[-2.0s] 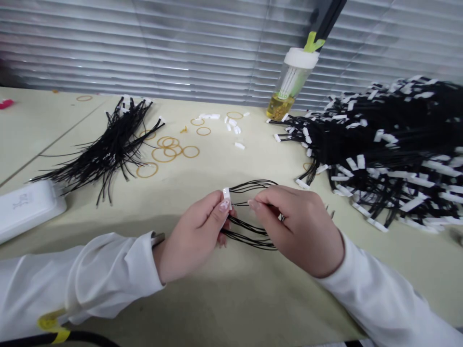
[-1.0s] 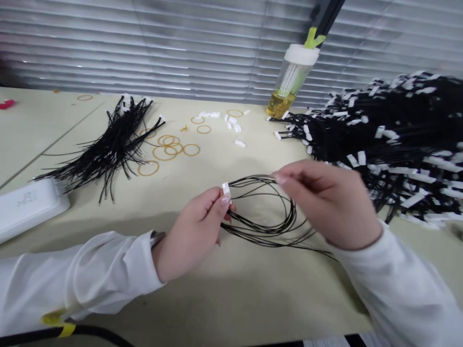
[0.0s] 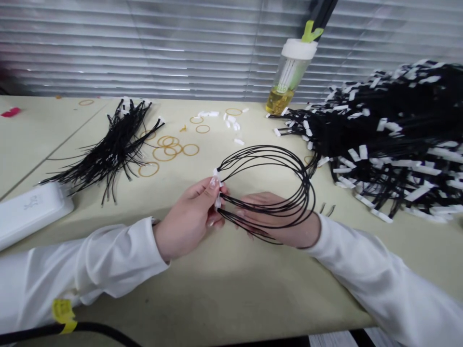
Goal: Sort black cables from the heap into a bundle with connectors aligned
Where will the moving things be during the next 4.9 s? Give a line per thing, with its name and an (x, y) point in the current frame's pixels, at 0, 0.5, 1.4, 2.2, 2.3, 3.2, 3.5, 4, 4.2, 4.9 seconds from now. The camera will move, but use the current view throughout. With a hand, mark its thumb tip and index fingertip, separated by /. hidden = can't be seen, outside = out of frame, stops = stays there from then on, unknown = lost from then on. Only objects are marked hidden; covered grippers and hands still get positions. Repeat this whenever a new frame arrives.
looped black cable harness with white connectors: (266, 191) (260, 193) (253, 179) (261, 193) (256, 200) (252, 209) (251, 216) (248, 221) (249, 223) (247, 196)
left hand: (221, 180)/(226, 196) (224, 182)/(225, 199) (223, 182)/(224, 189) (226, 179)/(231, 195) (228, 183)/(233, 199) (234, 191)/(234, 210) (239, 198)/(238, 217) (241, 201)/(238, 220) (243, 202)/(240, 221) (223, 182)/(227, 197)
right hand: (233, 208)/(244, 225) (261, 197)/(259, 204) (308, 172)/(308, 172) (291, 217)/(268, 202) (279, 203)/(263, 198) (260, 197)/(260, 204) (256, 202)/(250, 209) (253, 202)/(251, 212) (253, 202)/(249, 213) (247, 232)/(253, 244)

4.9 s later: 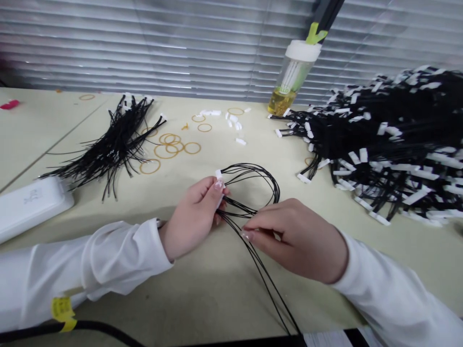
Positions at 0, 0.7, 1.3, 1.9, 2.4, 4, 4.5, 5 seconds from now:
looped black cable harness with white connectors: (248, 196) (248, 189) (256, 202) (254, 213) (255, 216) (264, 191) (256, 182) (254, 187)
left hand: (226, 181)/(229, 196) (220, 177)/(225, 193) (233, 186)/(234, 203) (236, 195)/(235, 212) (239, 199)/(235, 217) (222, 178)/(229, 195) (219, 177)/(225, 191) (217, 175)/(224, 190)
right hand: (248, 230)/(253, 243) (356, 152)/(348, 119) unknown

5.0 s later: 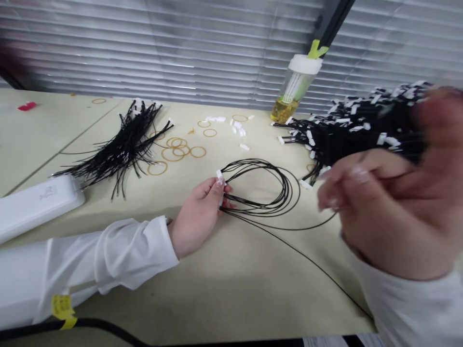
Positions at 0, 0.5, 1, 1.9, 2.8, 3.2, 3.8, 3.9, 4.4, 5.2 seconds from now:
looped black cable harness with white connectors: (259, 191) (255, 207) (255, 208) (248, 219) (244, 181) (237, 180) (229, 199) stops
left hand: (224, 178)/(229, 193) (235, 189)/(237, 206) (237, 191)/(239, 208) (239, 195)/(240, 214) (208, 173)/(218, 189) (205, 171)/(215, 185) (209, 181)/(211, 197) (211, 182)/(212, 199) stops

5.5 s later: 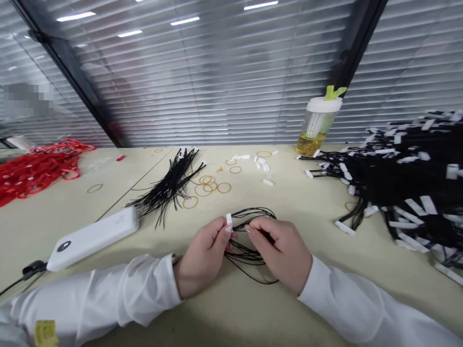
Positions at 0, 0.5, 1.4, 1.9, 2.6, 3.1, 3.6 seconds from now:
looped black cable harness with white connectors: (249, 243) (251, 249) (254, 254) (252, 258) (250, 256) stops
left hand: (230, 226)/(233, 241) (233, 229)/(237, 244) (238, 236)/(240, 248) (237, 237)/(241, 252) (236, 233)/(235, 249) (238, 240)/(236, 256) (238, 235)/(239, 250)
right hand: (250, 229)/(257, 245) (244, 236)/(247, 251) (244, 242)/(247, 256) (246, 238)/(251, 254) (251, 242)/(246, 251) (252, 248)/(250, 255) (254, 243)/(250, 248)

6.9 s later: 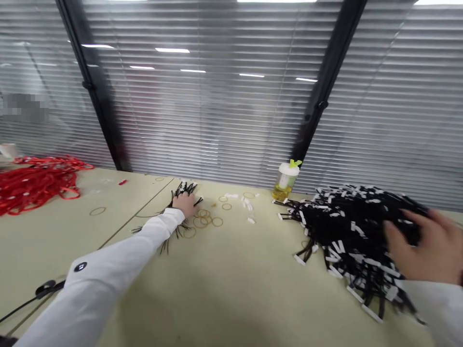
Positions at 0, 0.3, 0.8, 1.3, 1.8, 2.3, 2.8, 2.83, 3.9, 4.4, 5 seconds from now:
bundle of black cables with loose ends: (176, 208) (178, 208) (173, 196) (166, 180) (230, 222) (242, 259) (236, 259) stops
small white connector: (251, 221) (251, 221) (251, 221) (251, 221) (251, 221) (251, 221) (251, 226) (251, 227) (250, 230) stops
cluster of small white connectors: (247, 203) (247, 203) (247, 203) (247, 203) (247, 203) (247, 203) (247, 203) (247, 203) (248, 204) (250, 209) (251, 217)

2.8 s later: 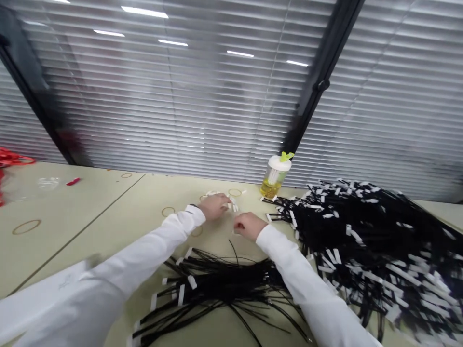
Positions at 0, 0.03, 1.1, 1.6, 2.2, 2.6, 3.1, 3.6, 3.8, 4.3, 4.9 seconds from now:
cluster of small white connectors: (234, 206) (234, 206) (233, 204) (235, 211) (236, 220) (242, 230) stops
right hand: (232, 226)/(233, 222) (233, 225)/(234, 221) (235, 217)/(235, 206) (235, 211)/(235, 204) (233, 213)/(233, 204) (235, 207)/(235, 198) (231, 210)/(231, 201) (234, 207)/(233, 204) (237, 204)/(237, 200) stops

